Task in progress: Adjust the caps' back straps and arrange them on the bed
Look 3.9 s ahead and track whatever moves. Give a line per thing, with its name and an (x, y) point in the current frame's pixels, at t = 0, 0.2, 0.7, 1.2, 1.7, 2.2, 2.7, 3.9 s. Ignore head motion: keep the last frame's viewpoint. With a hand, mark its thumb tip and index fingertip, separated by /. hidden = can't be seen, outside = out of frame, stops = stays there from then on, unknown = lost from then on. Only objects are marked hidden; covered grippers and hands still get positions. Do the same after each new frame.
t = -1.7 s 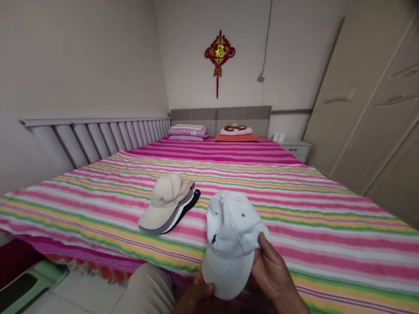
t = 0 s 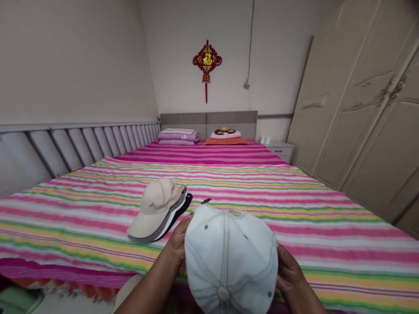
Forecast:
white baseball cap with dark logo: (230, 259) (231, 266) (230, 292) (229, 306) (232, 310) (232, 309) (227, 310) outside
left hand: (198, 217)/(201, 216) (198, 234)/(201, 225) (213, 243)/(214, 244) (214, 253)/(220, 241) (222, 258)/(223, 246) (229, 263)/(224, 253) (217, 255)/(221, 248) (219, 267)/(221, 251)
right hand: (273, 249)/(254, 234) (269, 265)/(249, 242) (275, 281)/(263, 280) (283, 269)/(259, 248) (252, 244)/(246, 243) (228, 258)/(238, 267) (237, 239)/(237, 260) (228, 262)/(244, 294)

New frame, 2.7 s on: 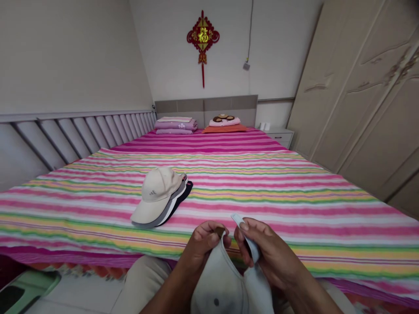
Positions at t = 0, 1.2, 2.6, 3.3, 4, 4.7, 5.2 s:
white baseball cap with dark logo: (229, 283) (228, 287) (228, 289) stops
left hand: (219, 235)/(222, 229) (221, 245)/(222, 231) (224, 247)/(224, 235) (221, 247)/(221, 237) stops
right hand: (239, 220)/(239, 239) (230, 241)/(245, 269) (231, 239)/(235, 243) (231, 239)/(236, 254) (227, 241)/(234, 255) (225, 242)/(230, 256) (224, 242)/(229, 251)

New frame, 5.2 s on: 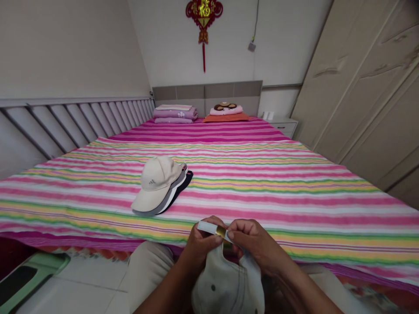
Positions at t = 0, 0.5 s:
left hand: (223, 238)/(223, 228) (214, 225)/(223, 225)

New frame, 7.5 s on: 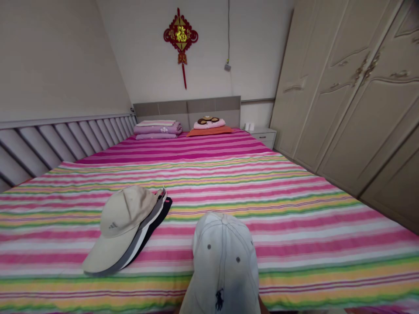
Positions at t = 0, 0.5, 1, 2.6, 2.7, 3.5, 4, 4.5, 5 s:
white baseball cap with dark logo: hidden hidden (231, 256) (251, 244) (257, 241) (289, 203) (291, 205) (289, 203) (287, 202)

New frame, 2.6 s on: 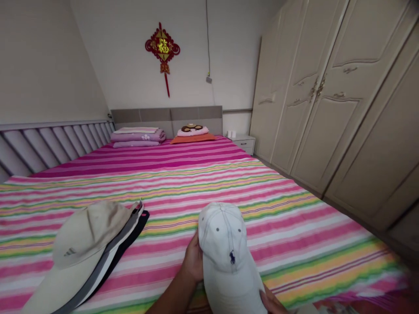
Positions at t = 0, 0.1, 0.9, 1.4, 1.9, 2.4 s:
white baseball cap with dark logo: (228, 254) (233, 249) (264, 207) (265, 209) (263, 207) (261, 206)
left hand: (205, 228)/(221, 229) (208, 220)/(223, 221) (213, 237)/(220, 239) stops

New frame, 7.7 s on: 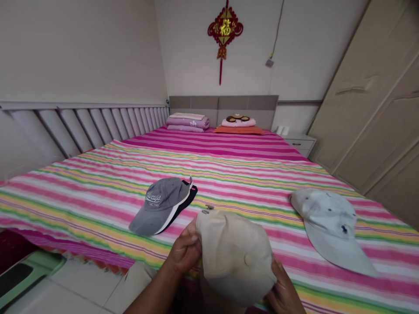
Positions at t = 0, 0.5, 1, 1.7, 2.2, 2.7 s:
beige baseball cap: (234, 259) (236, 274) (234, 275) (232, 279) (226, 274) (225, 265)
left hand: (200, 238)/(207, 208) (197, 246)/(207, 229) (203, 231)/(212, 225) (208, 230)/(213, 228) (203, 214)/(204, 213) unknown
right hand: (267, 255)/(260, 248) (266, 261)/(262, 254) (274, 273)/(254, 258) (269, 265)/(262, 255) (265, 276)/(248, 257) (267, 229)/(257, 224)

